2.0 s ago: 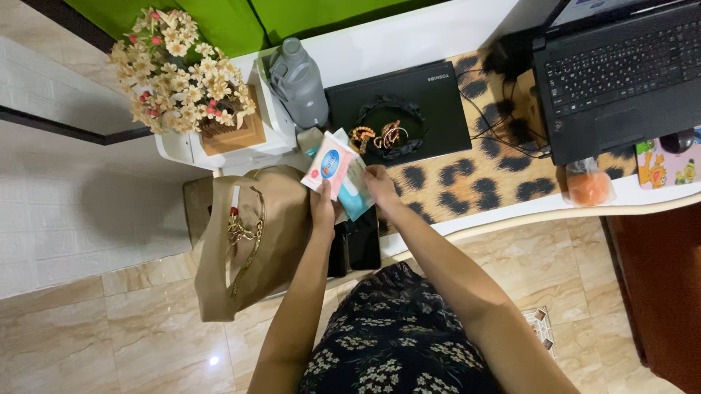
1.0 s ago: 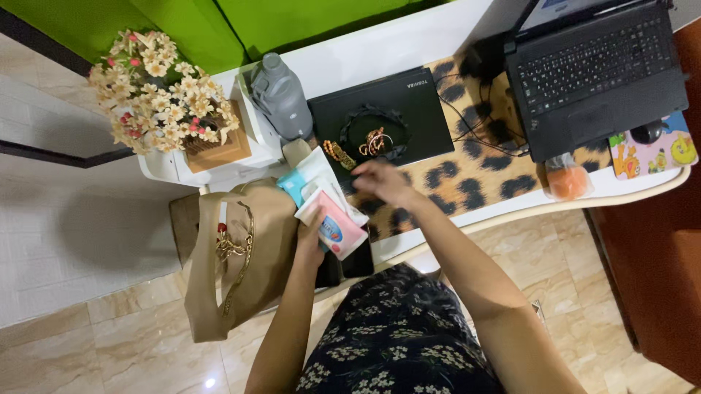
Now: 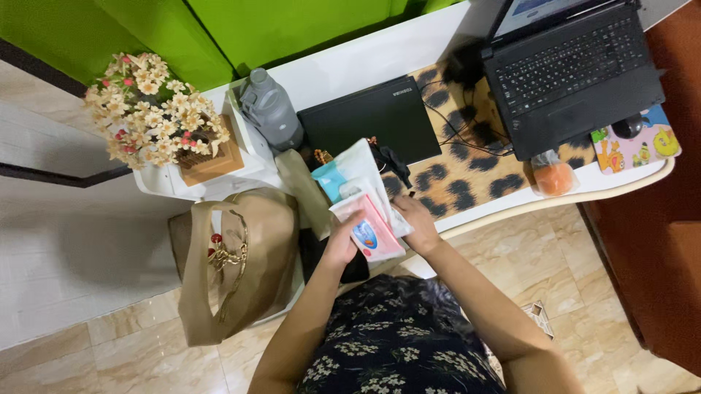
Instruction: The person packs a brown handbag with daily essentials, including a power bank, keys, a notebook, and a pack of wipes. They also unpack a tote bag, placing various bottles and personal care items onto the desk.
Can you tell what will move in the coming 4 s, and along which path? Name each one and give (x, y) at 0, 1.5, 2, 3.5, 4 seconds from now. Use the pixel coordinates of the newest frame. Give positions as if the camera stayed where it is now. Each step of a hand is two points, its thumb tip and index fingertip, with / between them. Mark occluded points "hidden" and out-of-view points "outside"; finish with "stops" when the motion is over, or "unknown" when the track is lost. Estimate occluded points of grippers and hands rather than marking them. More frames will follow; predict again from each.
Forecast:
pink wipes pack: (367, 229) (504, 243) (518, 251) (603, 206) hidden
white and teal wipes pack: (353, 178) (505, 205) (519, 216) hidden hidden
black ruffled headband: (392, 166) (535, 229) (544, 241) (588, 216) hidden
white desk drawer: hidden (536, 206) (560, 212) (570, 239) (555, 207)
left hand: (361, 216)/(356, 201) (499, 227)/(492, 219) (519, 236)/(503, 226) (580, 229)/(580, 200) (572, 226)/(570, 211)
right hand: (391, 223)/(389, 212) (559, 166)/(550, 158) (574, 212)/(568, 206) (589, 241)/(587, 239) (565, 202)/(558, 199)

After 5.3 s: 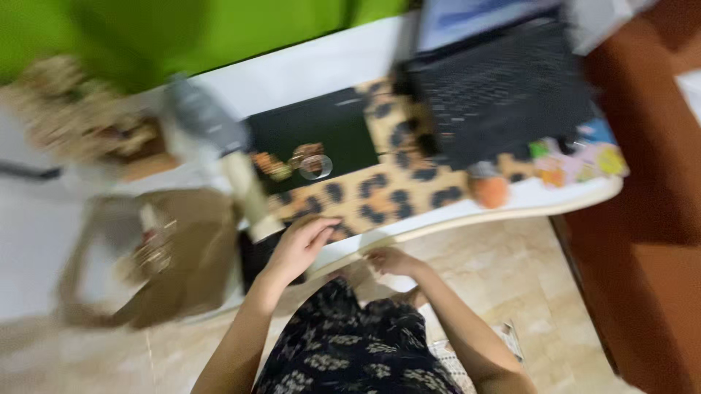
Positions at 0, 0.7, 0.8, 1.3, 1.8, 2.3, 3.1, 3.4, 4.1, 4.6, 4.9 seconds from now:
tan handbag with charm: (159, 257) (159, 257) (159, 257) (121, 316) (174, 308) (381, 227) (403, 216) (403, 218) (393, 227) stops
left hand: (330, 231)/(335, 221) (131, 335)/(63, 327) (150, 333)/(75, 315) (111, 345)/(122, 347) (123, 317)/(142, 305) (336, 222)/(341, 203) (390, 205)/(397, 186) (391, 206)/(385, 201) (337, 230)/(340, 203) (369, 239)/(375, 223) (349, 230)/(347, 232)
right hand: (370, 262)/(368, 259) (307, 275)/(307, 271) (297, 274)/(294, 267) (173, 236)/(178, 216) (295, 226)/(294, 207) (449, 183)/(448, 173) (408, 198)/(418, 187) (414, 193)/(420, 189) (435, 182)/(450, 171) (391, 230)/(386, 208) (418, 219)/(419, 203)

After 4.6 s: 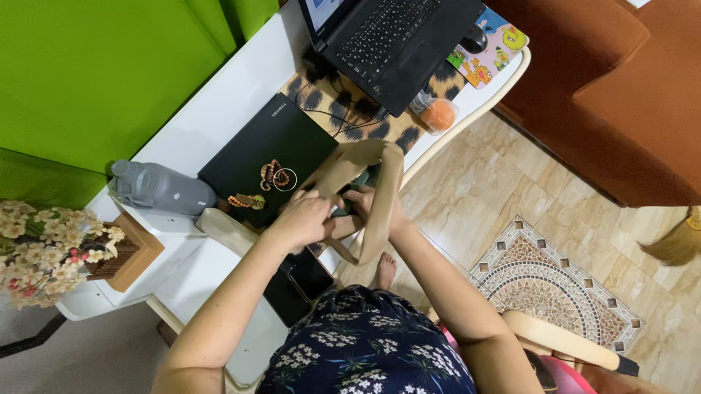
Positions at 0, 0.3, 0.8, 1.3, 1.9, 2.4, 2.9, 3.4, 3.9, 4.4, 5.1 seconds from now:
tan handbag with charm: (353, 197) (350, 196) (359, 199) (361, 196) (362, 191) (369, 193) (369, 193) (360, 198) (350, 189) (348, 193) (352, 201)
green comb: hidden hidden (507, 158) (401, 145) (387, 129) stops
small clear packet with dark contents: hidden hidden hidden (368, 175) (367, 154) (365, 128) (411, 106) (407, 142) (409, 134) stops
left hand: (339, 223)/(338, 208) (319, 223)/(318, 227) (343, 242)/(346, 242) (344, 222)/(341, 220) (341, 180)/(340, 180) (377, 146)/(369, 118) (404, 131)/(389, 101) (372, 259)/(375, 256) (341, 217)/(332, 222) (329, 221)/(324, 223) (335, 252)/(333, 249)
right hand: (355, 208)/(343, 192) (372, 188)/(367, 175) (542, 156)/(526, 164) (402, 169)/(404, 153) (412, 169)/(408, 147) (403, 155)/(399, 130) (420, 133)/(415, 125) (404, 151)/(413, 143) (366, 178)/(357, 173) (342, 185)/(339, 178) (337, 233)/(335, 204)

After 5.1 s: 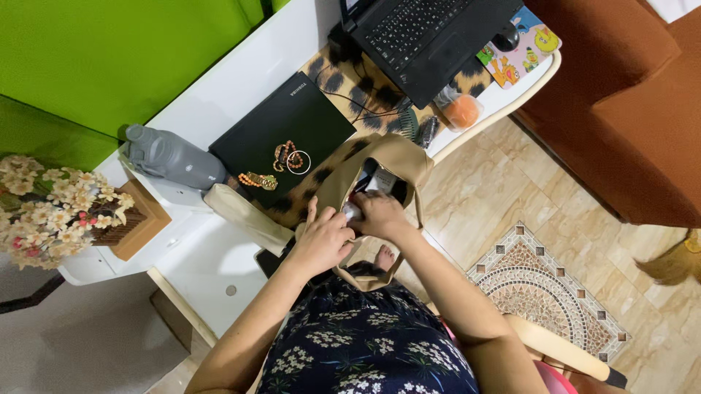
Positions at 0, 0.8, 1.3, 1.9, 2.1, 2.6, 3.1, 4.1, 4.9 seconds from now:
tan handbag with charm: (372, 195) (370, 191) (361, 197) (363, 198) (372, 202) (396, 204) (399, 195) (380, 196) (378, 209)
small pink and white pouch: (353, 210) (437, 107) (406, 131) (400, 120) stops
amber hair clip: hidden hidden hidden hidden hidden (431, 140) (420, 158) (409, 141) (409, 141)
left hand: (349, 244)/(347, 240) (343, 240)/(345, 237) (334, 250)/(337, 250) (351, 211)/(355, 202) (357, 190)/(353, 186) (414, 186)/(420, 160) (401, 190)/(406, 176) (331, 203)/(344, 182) (334, 215)/(344, 186)
right hand: (351, 225)/(352, 196) (453, 118)/(454, 110) (405, 137)/(409, 137) (414, 137)/(420, 118) (373, 199)/(372, 158) (442, 140)/(445, 129) (416, 157)/(427, 150) (375, 232)/(370, 207) (390, 232)/(393, 229)

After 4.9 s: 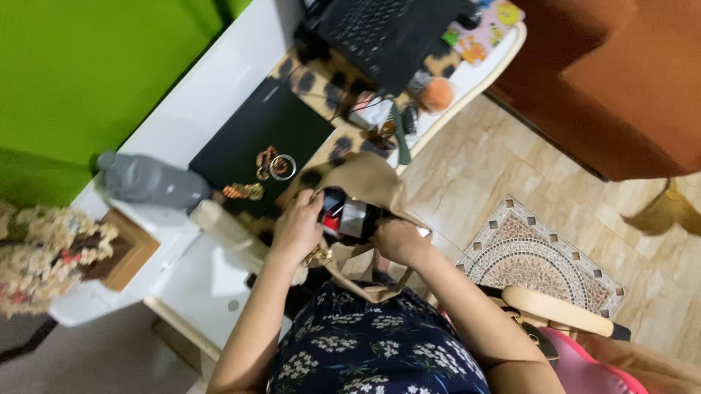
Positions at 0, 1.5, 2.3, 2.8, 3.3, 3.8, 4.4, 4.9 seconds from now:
tan handbag with charm: (356, 213) (344, 214) (340, 213) (336, 211) (337, 207) (340, 212) (336, 238) (327, 218)
cream lotion bottle: hidden hidden hidden hidden hidden (319, 222) (326, 200) (352, 101)
left hand: (314, 225)/(320, 195) (305, 237)/(311, 195) (299, 237)/(307, 202) (320, 241)/(314, 220) (315, 236)/(306, 220) (319, 235)/(304, 224) (338, 212)/(312, 189) (309, 213)/(305, 210)
right hand: (373, 234)/(376, 230) (348, 232)/(319, 225) (327, 236)/(318, 215) (346, 230)/(334, 225) (334, 225)/(319, 211) (333, 214)/(319, 196) (328, 218)/(322, 184) (356, 104)/(373, 79)

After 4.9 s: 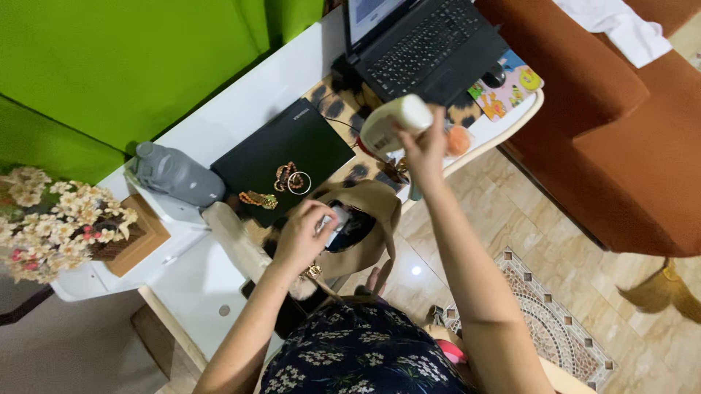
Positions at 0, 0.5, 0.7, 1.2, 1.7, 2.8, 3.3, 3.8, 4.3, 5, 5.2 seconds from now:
tan handbag with charm: (353, 228) (345, 226) (349, 227) (345, 229) (341, 226) (349, 234) (348, 232) (348, 232) (346, 233) (333, 241) (333, 241)
cream lotion bottle: (394, 125) (374, 142) stops
small clear sachet: (335, 219) (333, 220) (336, 218) hidden hidden (387, 170) stops
brown glasses: hidden hidden hidden hidden hidden hidden hidden hidden (339, 230) (293, 218) (258, 216)
left hand: (337, 220)/(333, 217) (325, 229)/(320, 224) (325, 240)/(323, 232) (323, 240)/(316, 237) (326, 220)/(326, 219) (331, 270)/(334, 264) (331, 280)/(341, 280) (332, 278)/(340, 268) (329, 275)/(338, 264) (314, 247)/(305, 218) (280, 232)/(257, 218)
right hand: (397, 128)/(417, 108) (372, 147)/(387, 130) (368, 151)/(386, 122) (343, 199)/(339, 182) (335, 230)/(332, 211) (388, 166)/(389, 153) (366, 248)/(361, 246) (361, 240)/(348, 229) (354, 235)/(340, 226) (303, 210)/(296, 196) (294, 225)/(286, 211)

